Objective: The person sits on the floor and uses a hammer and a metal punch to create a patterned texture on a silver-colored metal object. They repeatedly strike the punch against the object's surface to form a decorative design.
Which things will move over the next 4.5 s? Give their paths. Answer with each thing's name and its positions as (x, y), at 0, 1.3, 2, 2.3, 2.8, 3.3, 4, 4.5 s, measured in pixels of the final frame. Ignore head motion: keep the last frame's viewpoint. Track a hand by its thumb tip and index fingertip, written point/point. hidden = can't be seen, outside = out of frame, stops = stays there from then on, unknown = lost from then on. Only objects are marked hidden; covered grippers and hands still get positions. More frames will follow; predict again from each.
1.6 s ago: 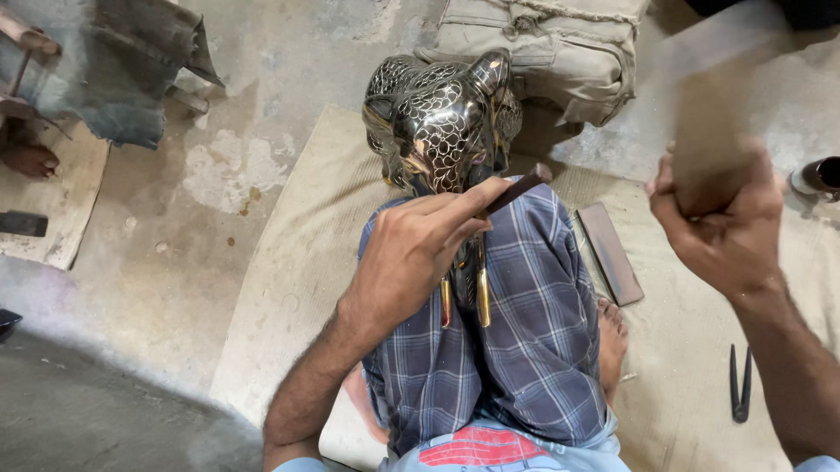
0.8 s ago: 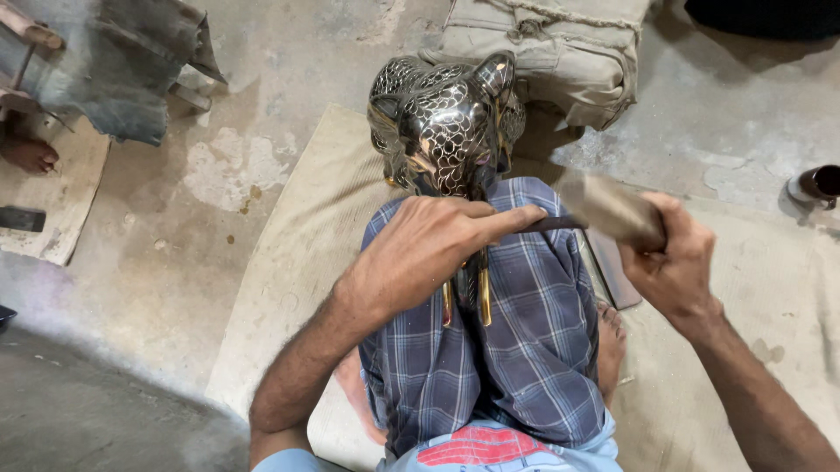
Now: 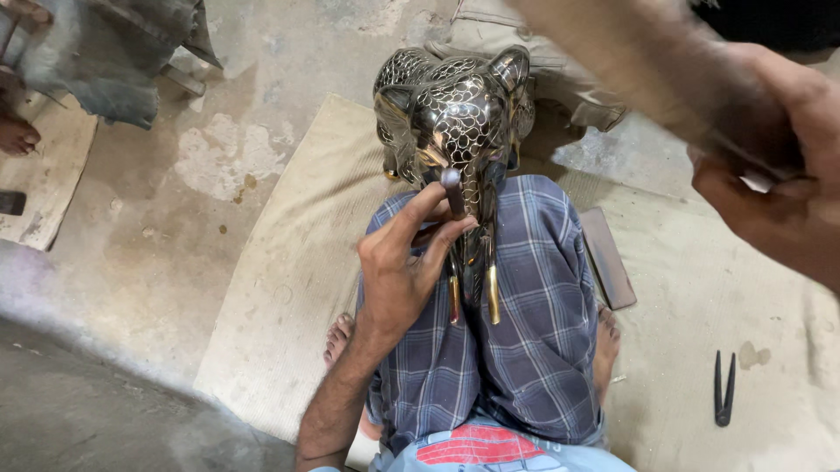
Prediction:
flat wooden mallet stick: (656, 72) (700, 141) (625, 159) (717, 127) (684, 76) (530, 57) (578, 83) (664, 81)
dark metal punch: (454, 197) (540, 157) (553, 172) (545, 160) (512, 147) (474, 153) (515, 140) (525, 142)
left hand: (462, 225)/(444, 184) (508, 198)/(538, 135) (503, 198)/(550, 150) (504, 198)/(537, 141) (499, 188)/(508, 131) (482, 189)/(470, 140) (501, 183)/(507, 124) (505, 180)/(525, 117)
right hand: (694, 154)/(666, 82) (623, 219)/(673, 169) (613, 217)/(633, 210) (618, 204)/(638, 189) (650, 142)/(704, 66) (647, 118)/(629, 32) (639, 142)/(651, 75) (643, 145)/(658, 91)

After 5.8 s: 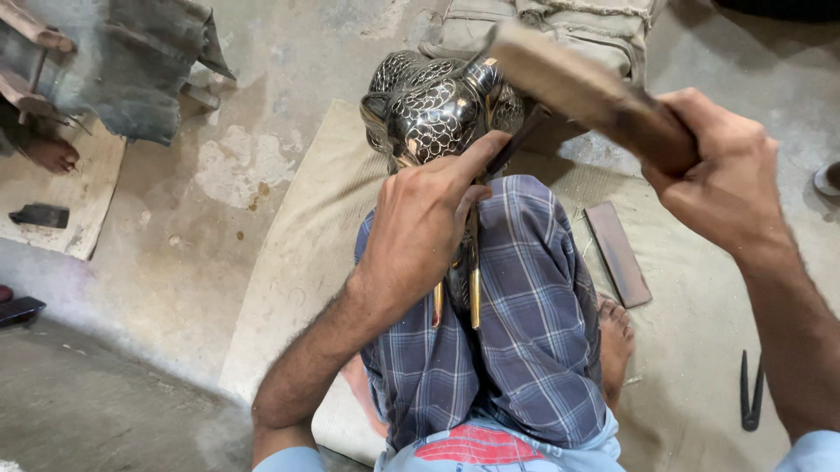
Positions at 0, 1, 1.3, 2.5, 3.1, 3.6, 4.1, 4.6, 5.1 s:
flat wooden mallet stick: (597, 98) (646, 155) (709, 128) (598, 129) (618, 148) (653, 175) (719, 247) (679, 196) (686, 113)
dark metal punch: (512, 144) (538, 190) (531, 182) (508, 169) (526, 181) (540, 193) (549, 234) (467, 156) (464, 132)
left hand: (482, 188)/(498, 124) (480, 194)/(539, 167) (479, 207)/(523, 159) (485, 209)/(494, 153) (490, 214)/(516, 160) (484, 210)/(537, 172) (494, 220)/(554, 214) (455, 180)/(473, 134) (465, 169)/(459, 109)
right hand: (629, 157)/(646, 122) (607, 202)/(624, 190) (620, 192)/(641, 172) (666, 170)/(658, 119) (633, 189)/(650, 165) (610, 211)/(631, 200) (607, 218)/(631, 213) (606, 211)/(627, 197) (617, 199)/(654, 140)

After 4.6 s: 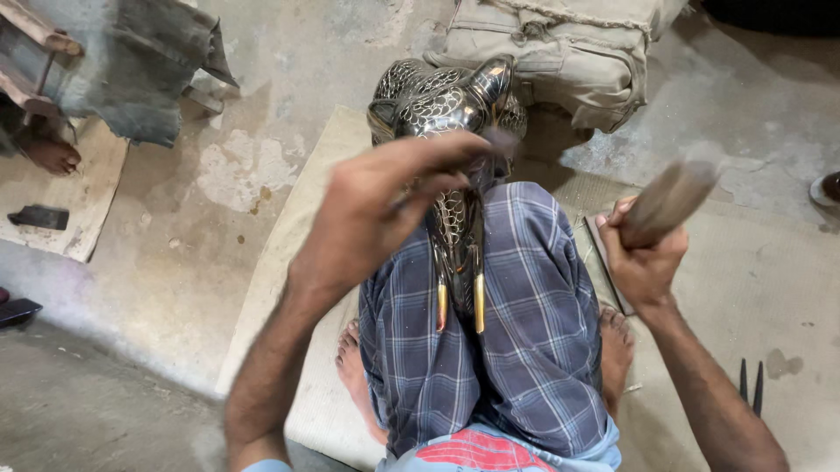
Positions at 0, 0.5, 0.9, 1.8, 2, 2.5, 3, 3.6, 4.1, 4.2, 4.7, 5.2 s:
flat wooden mallet stick: (667, 203) (673, 124) (670, 75) (528, 91) (488, 98) (483, 102) (504, 109) (537, 82) (459, 96) (419, 92) (468, 83) (478, 94)
dark metal punch: (466, 160) (463, 137) (486, 133) (434, 161) (414, 169) (419, 172) (424, 171) (407, 150) (406, 169) (396, 167) (393, 169) (402, 179)
left hand: (453, 184)/(473, 139) (463, 174)/(459, 115) (466, 176)/(477, 112) (444, 181)/(418, 137) (439, 184)/(405, 155) (440, 183)/(404, 156) (441, 180)/(404, 152) (429, 185)/(393, 136) (426, 185)/(388, 149) (425, 186)/(384, 152) (426, 187)/(374, 154) (429, 189)/(378, 157)
right hand: (597, 218)/(617, 204) (608, 205)/(643, 149) (650, 151)/(688, 74) (661, 84)/(592, 19) (655, 95)/(559, 34) (649, 88)/(556, 25) (669, 68)/(565, 27) (653, 95)/(588, 32) (558, 41)/(473, 14) (553, 47)/(478, 7) (598, 39)/(483, 3) (596, 68)/(560, 17)

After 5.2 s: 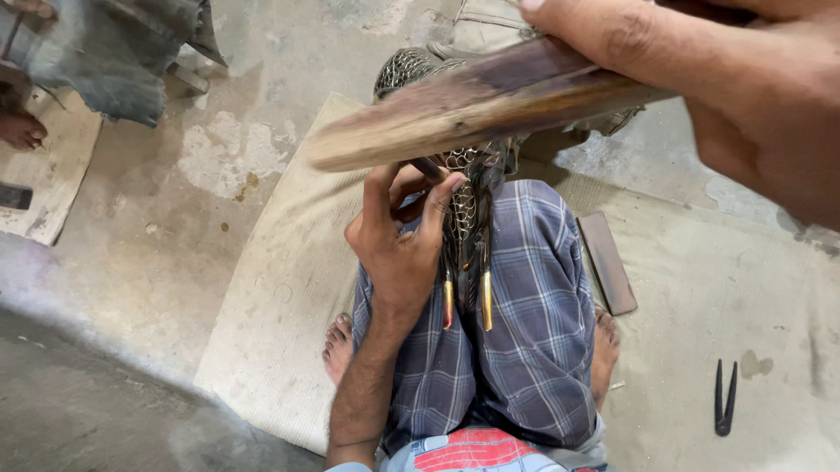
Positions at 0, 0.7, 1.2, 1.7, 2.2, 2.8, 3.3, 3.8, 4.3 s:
flat wooden mallet stick: (525, 89) (582, 71) (753, 66) (605, 79) (554, 50) (576, 81) (580, 134) (636, 125) (635, 100)
dark metal punch: (429, 170) (462, 139) (505, 148) (439, 150) (436, 154) (453, 153) (530, 162) (526, 155) (512, 153)
left hand: (453, 182)/(408, 146) (468, 179)/(452, 125) (481, 188)/(499, 123) (460, 181)/(433, 132) (461, 181)/(425, 142) (466, 180)/(446, 134) (500, 204)/(528, 139) (499, 197)/(521, 136) (497, 195)/(503, 133)
right hand: (646, 73)/(623, 18) (693, 85)/(656, 16) (699, 115)/(712, 51) (706, 105)/(662, 33) (694, 91)/(654, 8) (723, 83)/(654, 28) (650, 190)/(633, 118) (683, 175)/(698, 103) (675, 166)/(687, 88)

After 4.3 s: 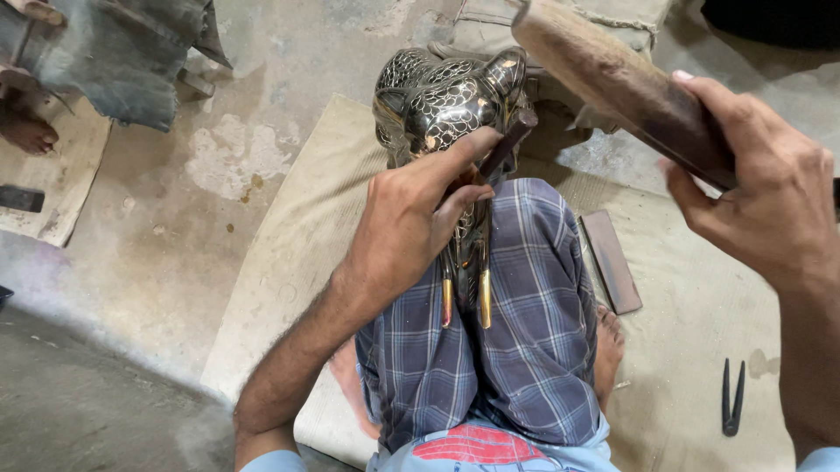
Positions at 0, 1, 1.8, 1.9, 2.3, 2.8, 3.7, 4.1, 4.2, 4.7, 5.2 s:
flat wooden mallet stick: (630, 92) (627, 176) (658, 148) (636, 144) (664, 115) (651, 136) (631, 163) (631, 142) (637, 130) hidden hidden
dark metal punch: (501, 149) (549, 189) (517, 151) (518, 147) (521, 152) (404, 118) (331, 69) (369, 82) (351, 78) (349, 127) (342, 127)
left hand: (488, 192)/(492, 129) (488, 200)/(547, 168) (485, 196)/(505, 139) (487, 195)/(506, 133) (490, 197)/(509, 136) (427, 145)/(413, 100) (357, 92)/(322, 59) (390, 105)/(363, 71) (373, 100)/(348, 71) (343, 124)/(367, 141) (354, 121)/(374, 129)
right hand: (673, 159)/(683, 78) (639, 202)/(658, 186) (621, 216)/(652, 183) (622, 214)/(658, 166) (685, 166)/(713, 106) (686, 189)/(692, 135) (600, 235)/(598, 167) (602, 219)/(603, 149) (612, 203)/(619, 140) (587, 274)/(587, 246) (584, 164)/(584, 138)

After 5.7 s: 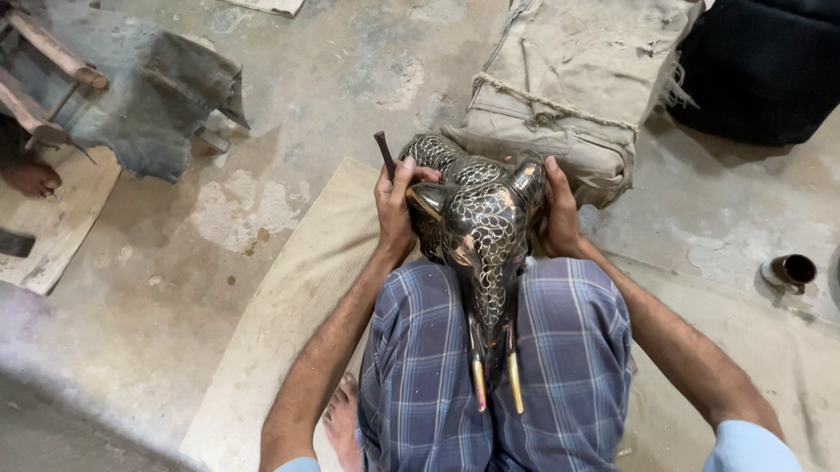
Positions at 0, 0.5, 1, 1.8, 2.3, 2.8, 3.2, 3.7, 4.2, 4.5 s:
flat wooden mallet stick: hidden (564, 311) (564, 297) (565, 283) (577, 286) (693, 251) (713, 229) (612, 197) (540, 116) (526, 138)
dark metal punch: (388, 160) (381, 202) (375, 191) (359, 225) (298, 216) (418, 236) (431, 215) (461, 205) stops
patterned metal elephant statue: (479, 211) (479, 232) (450, 204) (475, 195) stops
left hand: (408, 163)/(412, 170) (408, 198)/(407, 207) (402, 187)/(401, 197) (354, 219)/(370, 245) (294, 222)/(313, 244) (433, 247)/(408, 219) (445, 231)/(412, 193) (468, 226)/(451, 185) stops
right hand: (552, 162)/(510, 165) (550, 175)/(507, 181) (531, 176)/(495, 173) (571, 295)/(578, 271) (591, 304)/(587, 288) (694, 281)/(702, 236) (728, 287)/(747, 236) (654, 238)/(635, 181) (603, 152)/(561, 105) (590, 140)/(537, 97)

